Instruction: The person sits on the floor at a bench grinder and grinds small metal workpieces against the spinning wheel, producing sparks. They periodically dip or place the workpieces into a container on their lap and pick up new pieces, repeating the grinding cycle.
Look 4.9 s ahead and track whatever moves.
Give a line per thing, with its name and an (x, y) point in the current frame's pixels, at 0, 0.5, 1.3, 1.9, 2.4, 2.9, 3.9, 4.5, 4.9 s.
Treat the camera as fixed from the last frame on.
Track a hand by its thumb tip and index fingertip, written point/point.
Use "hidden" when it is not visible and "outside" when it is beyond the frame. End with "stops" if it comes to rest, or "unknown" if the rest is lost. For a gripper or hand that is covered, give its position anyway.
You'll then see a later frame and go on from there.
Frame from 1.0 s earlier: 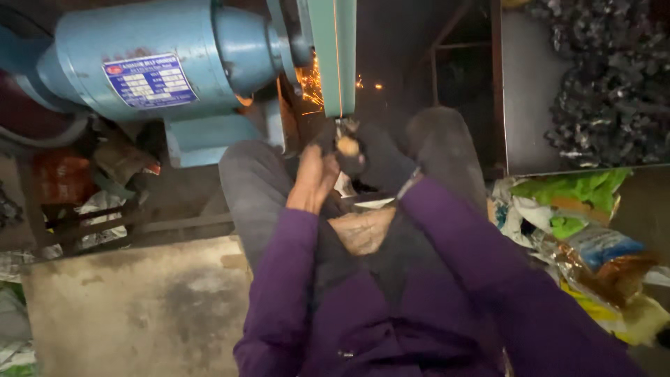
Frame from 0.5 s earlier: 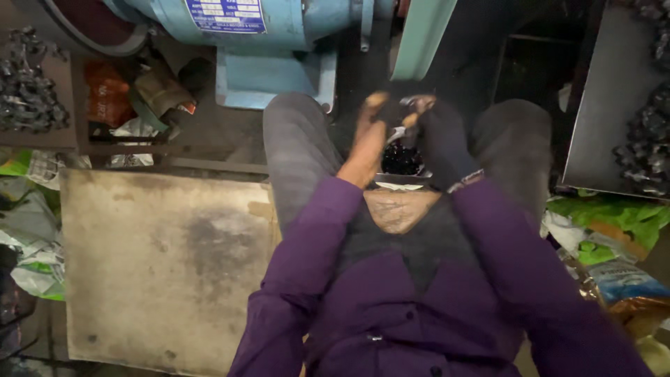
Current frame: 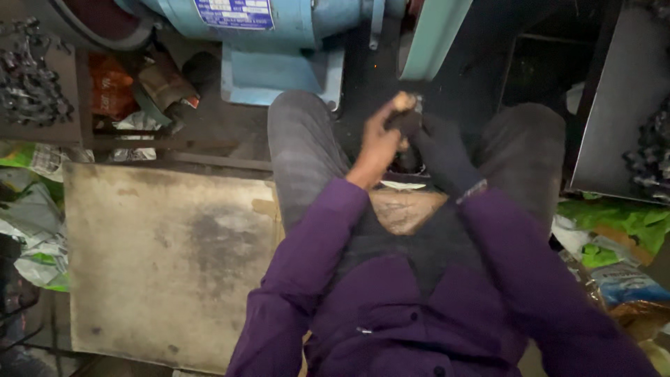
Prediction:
small metal workpiece: (416, 105) (406, 117) (601, 71) outside outside outside hidden hidden hidden
small metal workpiece: hidden hidden hidden hidden (422, 111) (399, 137) (407, 120) (414, 112) (430, 89)
left hand: (406, 123)/(411, 99) (397, 114)/(409, 104) (431, 203)/(453, 180) (414, 182)/(441, 156) (407, 126)/(416, 105) (391, 120)/(389, 101) (400, 113)/(415, 102) (393, 134)/(409, 109) (421, 119)/(427, 96)
right hand: (409, 124)/(404, 123) (398, 129)/(393, 133) (586, 70)/(595, 64) (596, 106)/(613, 91) (430, 100)/(435, 109) (402, 140)/(397, 145) (423, 118)/(412, 116) (423, 118)/(434, 99) (448, 84)/(432, 89)

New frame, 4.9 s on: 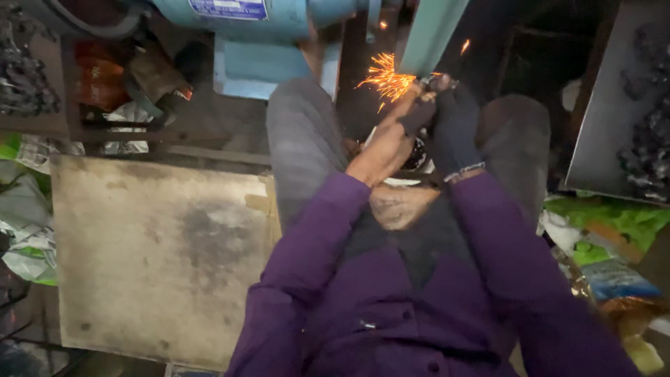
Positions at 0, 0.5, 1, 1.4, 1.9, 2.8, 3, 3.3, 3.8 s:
small metal workpiece: (427, 84) (413, 86) (404, 113) (452, 104) hidden hidden hidden hidden hidden
left hand: (418, 115)/(424, 91) (394, 113)/(401, 97) (388, 105)/(398, 96) (422, 134)/(440, 130) (419, 182)/(441, 156) (386, 120)/(397, 99) (387, 113)/(396, 96) (396, 105)/(402, 95) (389, 98)/(404, 85)
right hand: (446, 80)/(429, 85) (407, 115)/(398, 116) (409, 118)/(423, 101) (475, 89)/(465, 92) (649, 35)/outside (406, 107)/(400, 113) (411, 94)/(401, 101) (405, 113)/(406, 104) (415, 90)/(404, 99)

